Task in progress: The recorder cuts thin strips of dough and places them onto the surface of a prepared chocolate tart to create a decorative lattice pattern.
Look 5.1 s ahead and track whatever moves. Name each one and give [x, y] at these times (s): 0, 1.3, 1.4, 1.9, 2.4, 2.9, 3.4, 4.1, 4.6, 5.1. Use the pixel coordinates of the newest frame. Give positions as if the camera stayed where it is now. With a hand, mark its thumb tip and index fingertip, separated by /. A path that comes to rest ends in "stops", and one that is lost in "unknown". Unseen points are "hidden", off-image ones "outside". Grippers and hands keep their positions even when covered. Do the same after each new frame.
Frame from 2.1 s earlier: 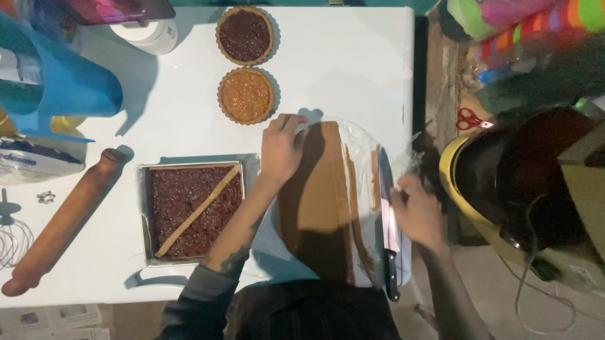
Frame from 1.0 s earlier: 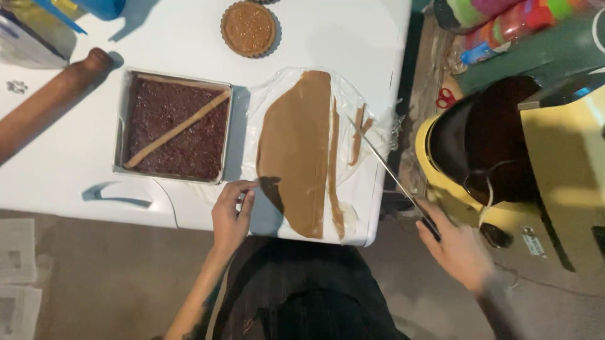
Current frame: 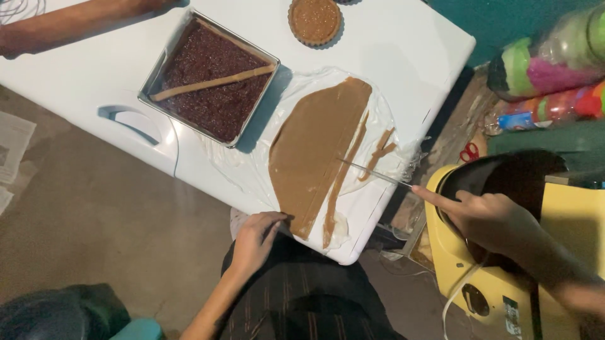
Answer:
large black-handled kitchen knife: [396, 181] [398, 183] [398, 183] [394, 190] [390, 196] [387, 201] [385, 203] [381, 208] [384, 212] [394, 222]
left hand: [277, 225]/[283, 217] [268, 216]/[271, 208] [267, 216]/[271, 208] [267, 216]/[270, 208] [267, 215]/[271, 207] [267, 213]/[272, 206] [266, 211]/[270, 205] [259, 208]/[262, 182] [251, 205]/[251, 181] [246, 212]/[251, 184]
right hand: [469, 232]/[423, 190] [455, 216]/[417, 183] [456, 215]/[417, 185] [451, 219]/[414, 193] [440, 226]/[410, 201] [448, 232]/[408, 206] [441, 227]/[434, 215] [454, 229]/[436, 225] [447, 240]/[418, 230] [461, 268]/[424, 230]

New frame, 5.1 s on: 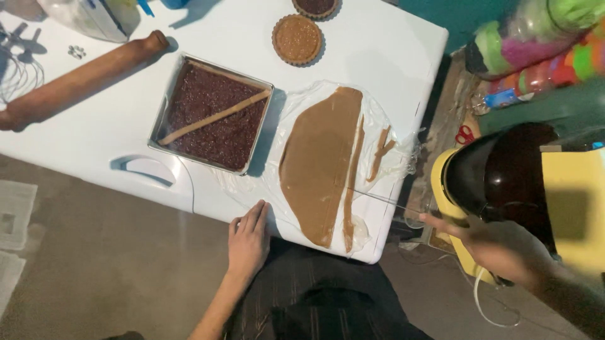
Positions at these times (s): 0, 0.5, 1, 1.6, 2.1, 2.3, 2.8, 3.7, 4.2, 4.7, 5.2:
large black-handled kitchen knife: [405, 208] [391, 192] [376, 174] stops
left hand: [265, 231]/[264, 204] [263, 208]/[271, 185] [303, 126]/[316, 110] [347, 87]/[344, 83] [340, 83]/[347, 76] [342, 81]/[349, 76] [343, 80]/[349, 77] [342, 82]/[348, 76] [342, 79]/[348, 75] [345, 81]/[351, 75] [362, 98]/[358, 98]
right hand: [476, 237]/[435, 209] [381, 236]/[393, 210] [367, 215]/[381, 196] [359, 95]/[361, 85] [354, 93]/[357, 90] [354, 93]/[359, 83] [355, 95]/[359, 91] [348, 107]/[353, 100] [350, 102]/[354, 99] [348, 101]/[354, 99] [351, 106]/[357, 101]

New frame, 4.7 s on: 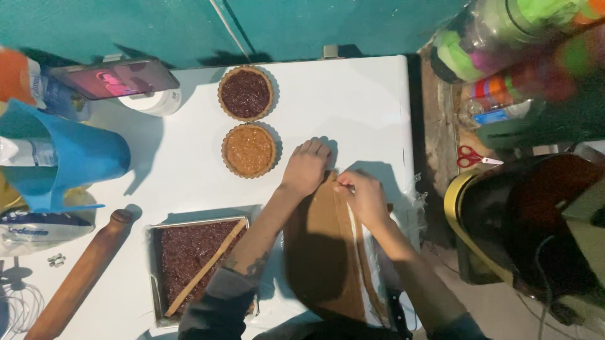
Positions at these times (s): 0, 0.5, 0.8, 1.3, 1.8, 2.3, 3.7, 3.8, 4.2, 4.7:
thin strip of brown dough: [343, 222] [347, 225] [348, 225] [349, 227] [348, 227] [350, 226] [356, 242] [357, 242] [359, 232] [360, 228]
left hand: [323, 164]/[326, 154] [348, 170]/[344, 167] [347, 169]/[343, 166] [345, 167]/[343, 165] [348, 167]/[342, 165] [347, 168]/[344, 167] [349, 165]/[342, 165] [348, 164]/[341, 164] [339, 229]/[356, 210] [365, 231]/[360, 221]
right hand: [335, 187]/[340, 181] [340, 192]/[345, 184] [340, 190]/[344, 181] [342, 190]/[344, 184] [343, 192]/[345, 187] [350, 195]/[347, 185] [371, 274]/[361, 261] [371, 272]/[361, 260] [375, 247]/[370, 232] [356, 235]/[357, 214]

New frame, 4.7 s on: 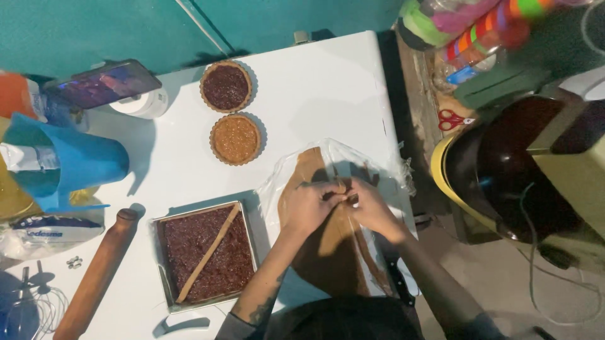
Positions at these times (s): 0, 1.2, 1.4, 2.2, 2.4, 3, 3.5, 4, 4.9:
left hand: [345, 197]/[340, 189] [331, 174]/[336, 162] [330, 173]/[336, 162] [329, 176]/[335, 161] [331, 176]/[335, 161] [329, 178]/[336, 163] [329, 178]/[336, 162] [328, 177]/[335, 159] [334, 179]/[335, 164]
right hand: [341, 206]/[339, 185] [354, 216]/[341, 205] [355, 218]/[342, 207] [338, 208]/[339, 200] [336, 208]/[334, 189] [335, 216]/[338, 199] [341, 215]/[340, 207] [352, 218]/[342, 209] [354, 219]/[351, 211]

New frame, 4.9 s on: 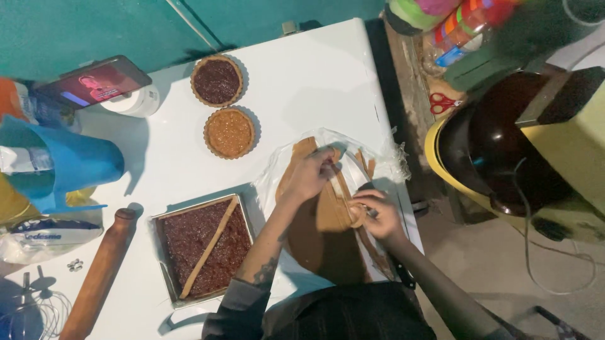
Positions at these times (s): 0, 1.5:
thin strip of brown dough: [347, 195] [378, 172]
left hand: [332, 171]/[333, 156] [345, 212]/[342, 197]
right hand: [354, 210]/[351, 202] [383, 177]/[385, 165]

